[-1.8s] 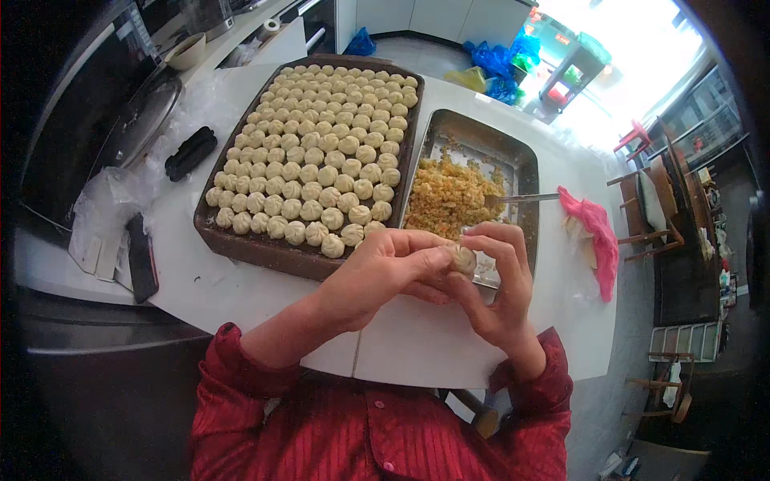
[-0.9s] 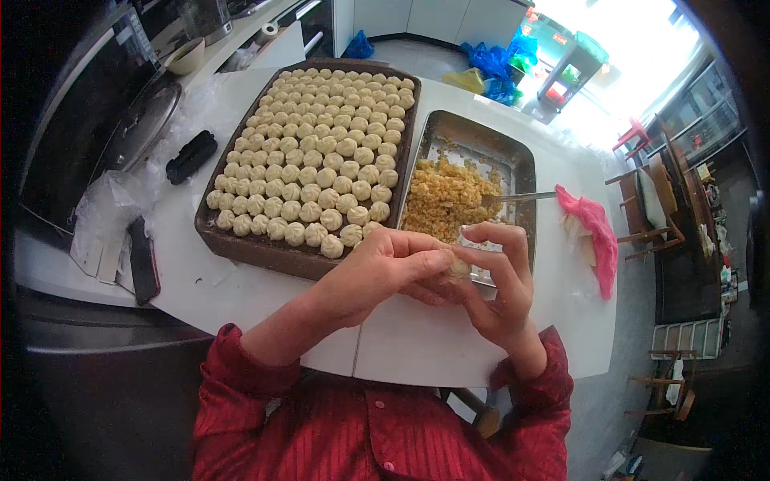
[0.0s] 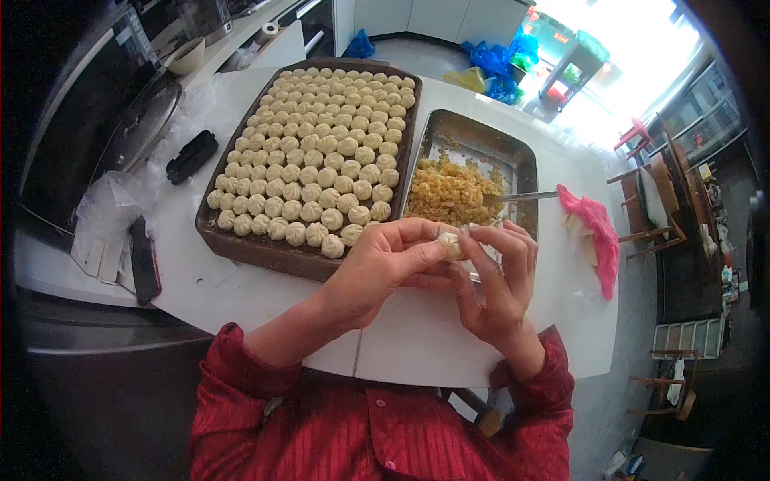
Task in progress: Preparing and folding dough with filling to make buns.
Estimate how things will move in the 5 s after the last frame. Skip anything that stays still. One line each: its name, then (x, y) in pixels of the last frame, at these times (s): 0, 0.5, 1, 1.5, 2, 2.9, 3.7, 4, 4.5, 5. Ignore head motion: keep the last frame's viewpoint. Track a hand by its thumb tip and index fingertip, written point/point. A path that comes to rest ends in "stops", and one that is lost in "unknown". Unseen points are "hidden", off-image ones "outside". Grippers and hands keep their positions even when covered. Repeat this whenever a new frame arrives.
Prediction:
small pleated bun: (451, 247) (447, 250) (447, 250) (443, 249) (444, 252) (457, 262) (460, 254) (459, 262) (455, 267) (455, 268)
left hand: (446, 244)/(459, 242) (447, 246)/(454, 243) (447, 251)/(454, 243) (447, 248)/(459, 247) (449, 249)/(459, 255) (457, 261)/(460, 260) (451, 246)/(460, 255) (452, 253)/(459, 257) stops
right hand: (458, 265)/(465, 238) (457, 265)/(467, 242) (455, 267)/(466, 243) (456, 265)/(461, 241) (450, 270)/(460, 238) (446, 274)/(455, 234) (450, 270)/(462, 228) (446, 277)/(455, 231) stops

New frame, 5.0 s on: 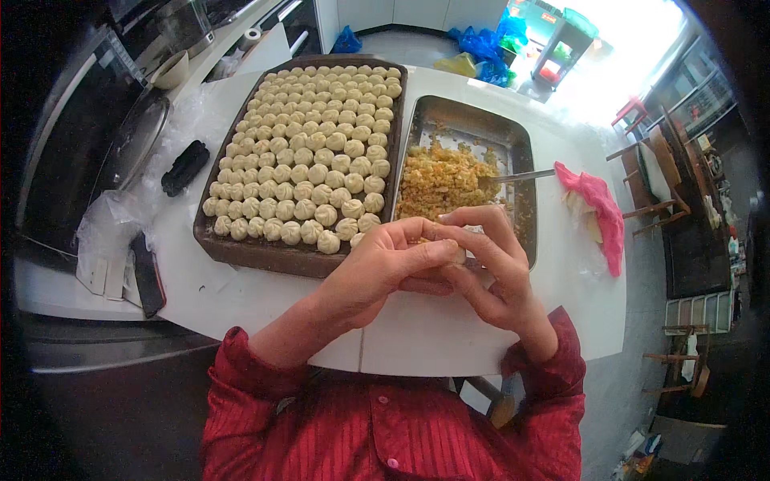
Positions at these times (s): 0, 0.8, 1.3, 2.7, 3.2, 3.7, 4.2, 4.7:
small pleated bun: (451, 254) (437, 234) (432, 226) (205, 224) stops
left hand: (447, 238)/(457, 242) (437, 229)/(445, 237) (431, 232)/(437, 217) (198, 222)/(196, 214) (207, 229)/(199, 220) (199, 227)/(195, 221) (250, 246)/(248, 222) (475, 345)/(482, 326)
right hand: (447, 266)/(446, 226) (452, 251)/(455, 224) (481, 237)/(478, 214) (467, 243)/(458, 234) (466, 249)/(458, 235) (561, 257)/(562, 245) (594, 242)/(593, 238) (572, 210)/(577, 223)

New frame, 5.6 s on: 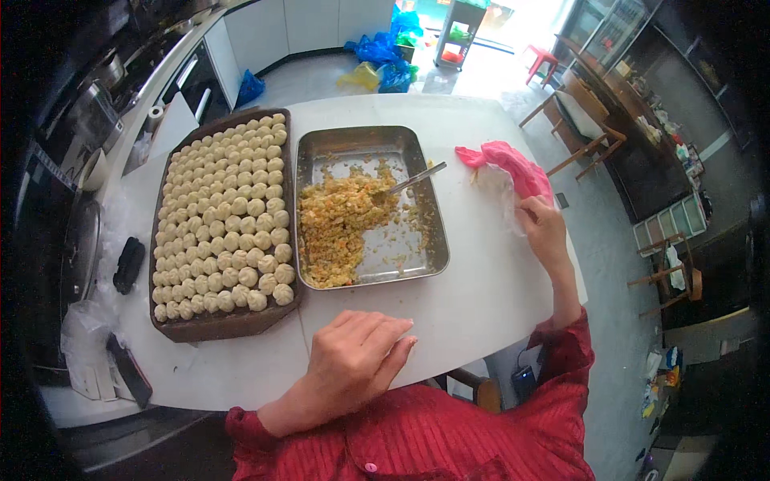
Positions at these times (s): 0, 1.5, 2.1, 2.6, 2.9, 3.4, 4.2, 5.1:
round dough wrapper: hidden hidden hidden hidden hidden hidden (426, 244) (359, 290)
left hand: (407, 342)/(404, 327) (403, 347)/(397, 334) (402, 348)/(402, 331) (409, 346)/(404, 331) (412, 347)/(406, 334) (407, 349)/(401, 338) (378, 312)/(402, 307) (348, 290)/(355, 272)
right hand: (520, 210)/(518, 207) (528, 210)/(528, 190) (525, 194)/(525, 185) (524, 193)/(526, 192) (526, 197)/(526, 196) (533, 192)/(528, 195) (453, 238)/(455, 234) (377, 257)/(373, 236)

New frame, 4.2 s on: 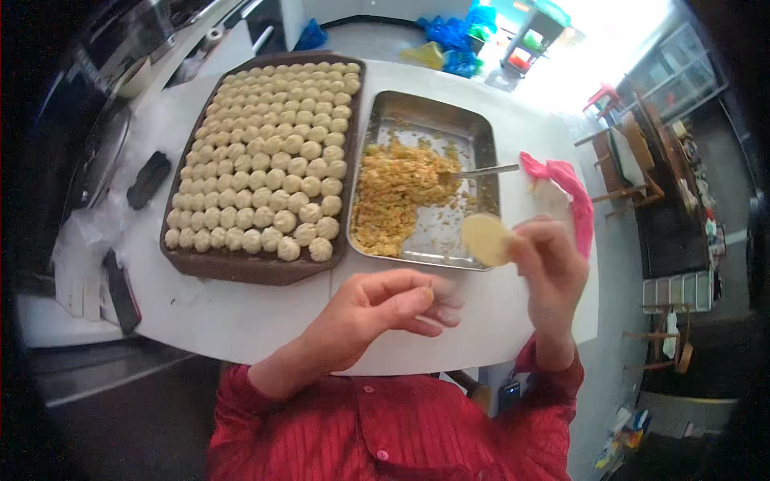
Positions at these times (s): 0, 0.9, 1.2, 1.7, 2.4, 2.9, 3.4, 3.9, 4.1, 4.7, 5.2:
round dough wrapper: (486, 239) (409, 267) (406, 272) (391, 264) (400, 259) (395, 253) (393, 249) (372, 243) (368, 239) (342, 223) (347, 226)
metal spoon: (478, 173) (478, 173) (478, 173) (478, 173) (478, 173) (478, 173) (478, 173) (478, 173) (479, 172) (484, 194) (468, 198)
left hand: (425, 295)/(445, 295) (398, 264)/(409, 247) (401, 263)/(412, 254) (374, 243)/(387, 238) (395, 270)/(404, 240) (387, 260)/(391, 232) (373, 245)/(380, 227) (363, 241)/(371, 219) (354, 238)/(364, 215) (331, 228)/(332, 203) (330, 229)/(334, 206)
right hand: (513, 240)/(516, 238) (435, 238)/(437, 215) (424, 253)/(432, 245) (415, 260)/(420, 238) (428, 244)/(432, 225) (422, 251)/(430, 239) (417, 257)/(425, 243) (518, 174)/(520, 169) (507, 170)/(502, 168) (487, 199)/(483, 194) (484, 193)/(476, 192)

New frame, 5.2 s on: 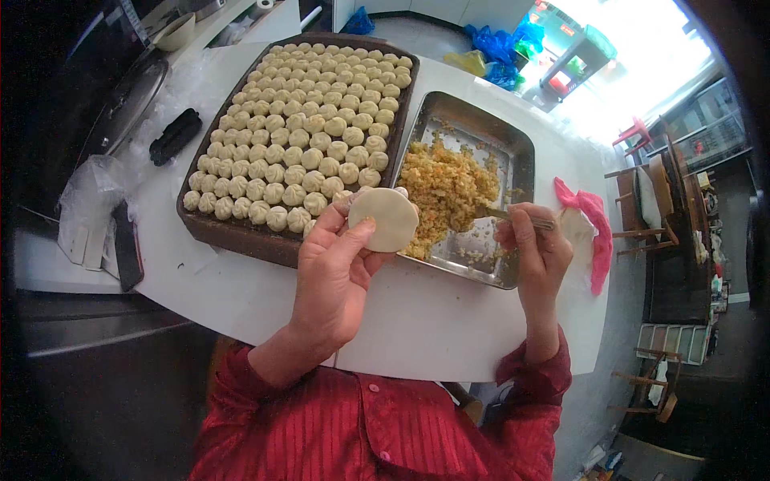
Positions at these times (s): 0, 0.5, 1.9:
round dough wrapper: (383, 220) (400, 234) (396, 226)
metal spoon: (505, 215) (513, 215) (532, 233)
left hand: (366, 220)/(372, 198) (385, 232)/(399, 209) (387, 234)/(398, 205)
right hand: (521, 213)/(513, 211) (544, 206)/(526, 206) (542, 224)/(537, 222)

